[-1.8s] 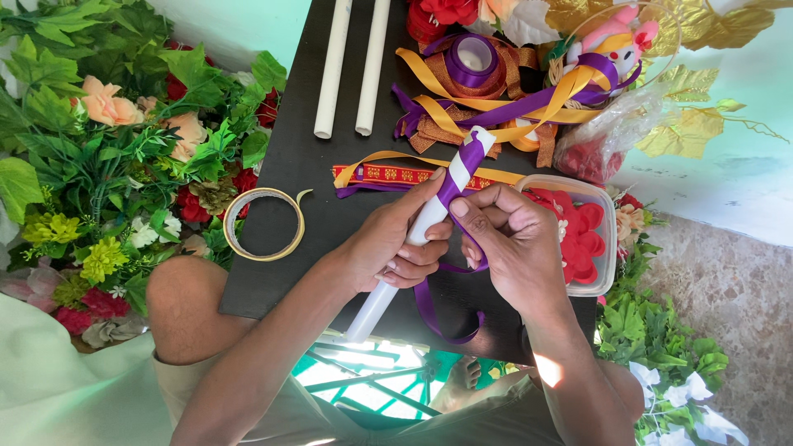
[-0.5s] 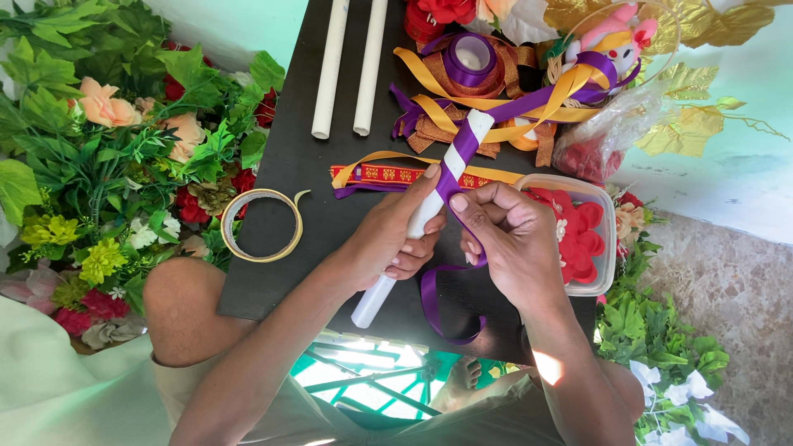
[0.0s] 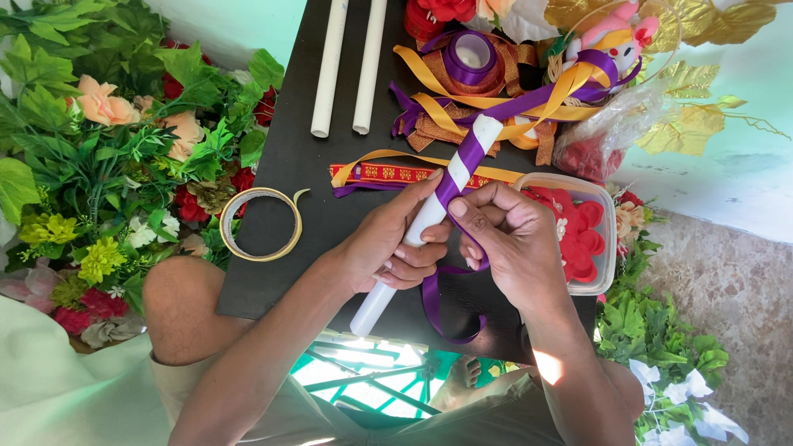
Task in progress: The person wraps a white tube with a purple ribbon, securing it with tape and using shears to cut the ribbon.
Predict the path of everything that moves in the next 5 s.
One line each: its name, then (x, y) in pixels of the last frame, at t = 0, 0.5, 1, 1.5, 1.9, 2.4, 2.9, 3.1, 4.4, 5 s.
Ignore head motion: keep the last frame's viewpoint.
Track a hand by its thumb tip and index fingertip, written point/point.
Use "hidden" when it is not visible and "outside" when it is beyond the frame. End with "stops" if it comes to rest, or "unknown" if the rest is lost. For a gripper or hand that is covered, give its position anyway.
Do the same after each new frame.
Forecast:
white tube: (425, 224) (429, 227) (435, 214) (428, 212) (429, 215) (432, 221) (440, 213) (441, 210) (433, 214) (445, 205)
purple satin ribbon strip: (477, 254) (479, 254) (476, 248) (474, 245) (474, 245) (473, 244) (476, 237) (472, 233) (468, 237) (468, 228)
left hand: (430, 164)/(426, 233) (437, 168)/(432, 240) (443, 176)/(440, 237) (431, 164)/(434, 228) (429, 163)/(432, 230) (433, 170)/(426, 238) (449, 181)/(447, 242) (446, 178)/(445, 238) (432, 170)/(427, 237) (442, 176)/(440, 238)
right hand: (453, 205)/(451, 217) (457, 206)/(449, 206) (454, 198)/(448, 199) (453, 202)/(450, 214) (453, 203)/(450, 213) (451, 206)/(440, 208) (458, 196)/(450, 205) (457, 196)/(450, 204) (449, 202)/(442, 209) (454, 197)/(448, 203)

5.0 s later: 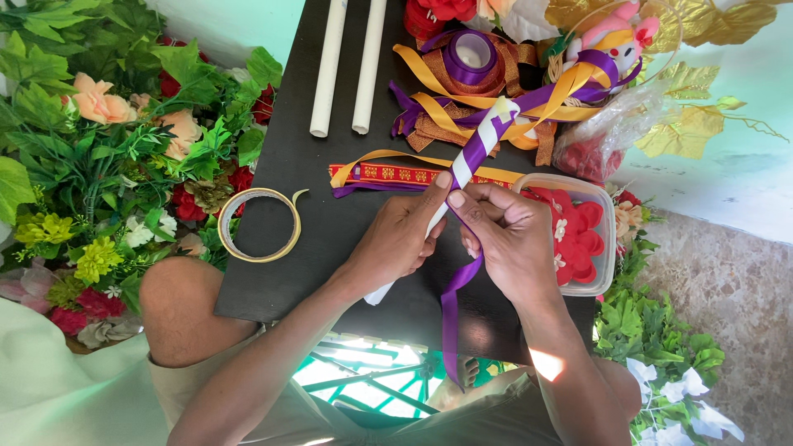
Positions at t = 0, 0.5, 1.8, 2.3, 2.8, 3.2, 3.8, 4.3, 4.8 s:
white tube: (445, 204) (434, 196) (446, 204) (441, 187) (440, 191) (439, 196) (453, 196) (456, 179) (451, 174)
purple satin ribbon strip: (467, 228) (462, 224) (464, 221) (455, 221) (454, 220) (451, 221) (456, 211) (456, 199) (450, 196)
left hand: (441, 176)/(440, 237) (434, 165)/(433, 228) (446, 165)/(453, 237) (435, 163)/(433, 229) (426, 160)/(426, 228) (427, 161)/(423, 232) (446, 166)/(453, 241) (447, 171)/(441, 237) (432, 164)/(429, 229)

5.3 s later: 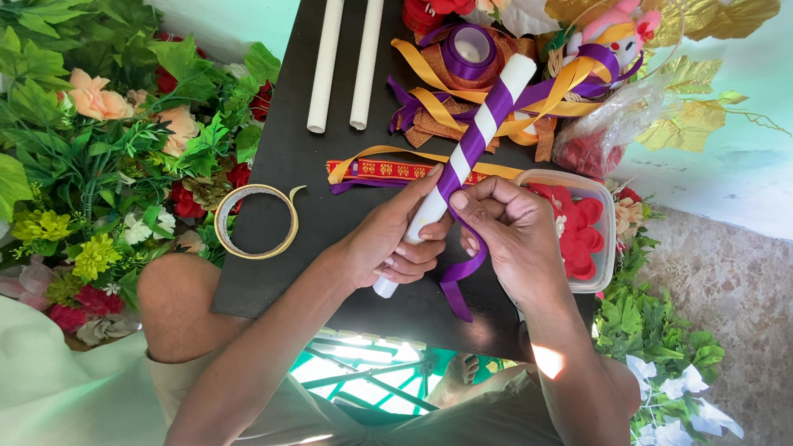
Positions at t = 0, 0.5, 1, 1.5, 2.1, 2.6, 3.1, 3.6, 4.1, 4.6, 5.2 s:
white tube: (452, 176) (460, 179) (454, 172) (446, 161) (448, 167) (448, 175) (465, 170) (459, 167) (452, 158) (453, 167) (468, 160)
purple satin ribbon strip: (449, 193) (453, 190) (453, 183) (444, 182) (443, 185) (442, 186) (456, 185) (454, 182) (445, 181) (445, 185) (462, 172)
left hand: (430, 161)/(422, 230) (447, 165)/(447, 241) (445, 168)/(434, 233) (425, 154)/(420, 220) (427, 157)/(417, 225) (427, 164)/(412, 231) (448, 175)/(443, 246) (442, 171)/(436, 239) (431, 157)/(425, 231) (427, 162)/(417, 233) (447, 178)/(449, 242)
right hand: (455, 197)/(454, 204) (456, 193)/(451, 203) (452, 191)/(447, 197) (452, 194)/(449, 204) (449, 196)/(448, 207) (447, 198)/(437, 199) (454, 199)/(443, 202) (452, 198)/(447, 206) (450, 198)/(446, 210) (450, 203)/(447, 197) (456, 191)/(447, 197)

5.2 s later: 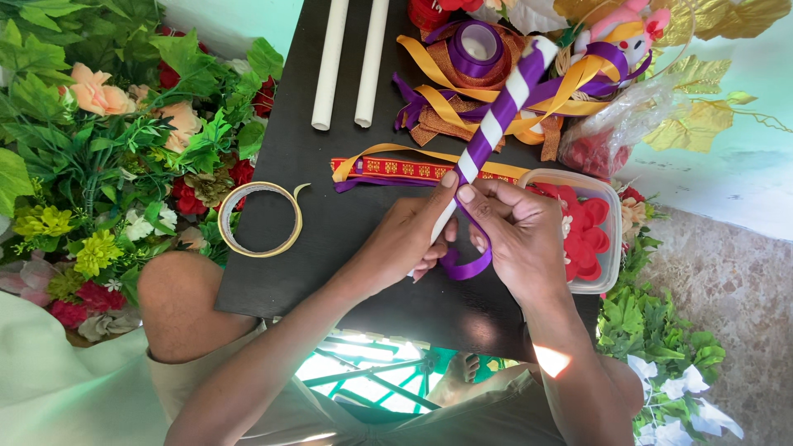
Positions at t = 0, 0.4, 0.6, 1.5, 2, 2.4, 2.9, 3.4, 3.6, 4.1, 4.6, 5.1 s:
white tube: (475, 159) (465, 146) (465, 144) (469, 152) (474, 156) (465, 135) (477, 144) (478, 150) (488, 147) (471, 137) (469, 138) (475, 144)
purple satin ribbon strip: (468, 171) (453, 177) (452, 177) (462, 167) (473, 158) (457, 158) (471, 155) (473, 156) (482, 159) (463, 151) (462, 151) (467, 156)
left hand: (453, 176)/(454, 241) (441, 161)/(436, 229) (438, 158)/(431, 227) (437, 160)/(428, 235) (448, 174)/(442, 237) (436, 155)/(432, 224) (439, 163)/(428, 230) (438, 170)/(423, 235) (444, 166)/(453, 249) (441, 165)/(437, 229) (435, 159)/(428, 225) (438, 163)/(424, 232)
right hand: (461, 190)/(452, 196) (456, 194)/(453, 203) (459, 194)/(457, 205) (454, 198)/(445, 206) (458, 188)/(452, 199) (458, 192)/(456, 205) (458, 201)/(460, 211) (455, 202)/(452, 206) (460, 200)/(453, 207) (451, 199)/(451, 207) (454, 198)/(452, 212) (452, 202)/(446, 197)

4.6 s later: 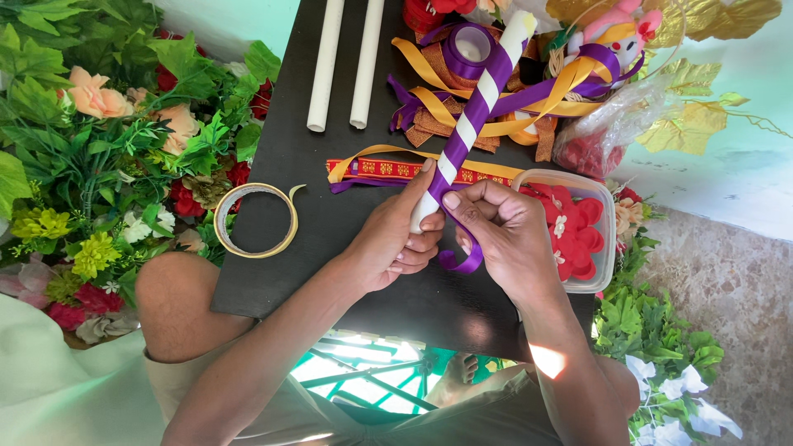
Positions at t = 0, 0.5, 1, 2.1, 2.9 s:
white tube: (461, 139) (467, 144) (481, 142) (468, 131) (446, 152)
purple satin ribbon strip: (455, 151) (460, 156) (473, 156) (458, 150) (443, 157)
left hand: (428, 159)/(422, 225) (431, 163)/(418, 232) (447, 178)/(448, 238) (428, 164)/(420, 227) (444, 221)/(437, 211)
right hand: (448, 198)/(445, 212) (446, 202)/(440, 197) (454, 194)/(446, 198) (449, 202)/(448, 206) (439, 229)/(432, 231)

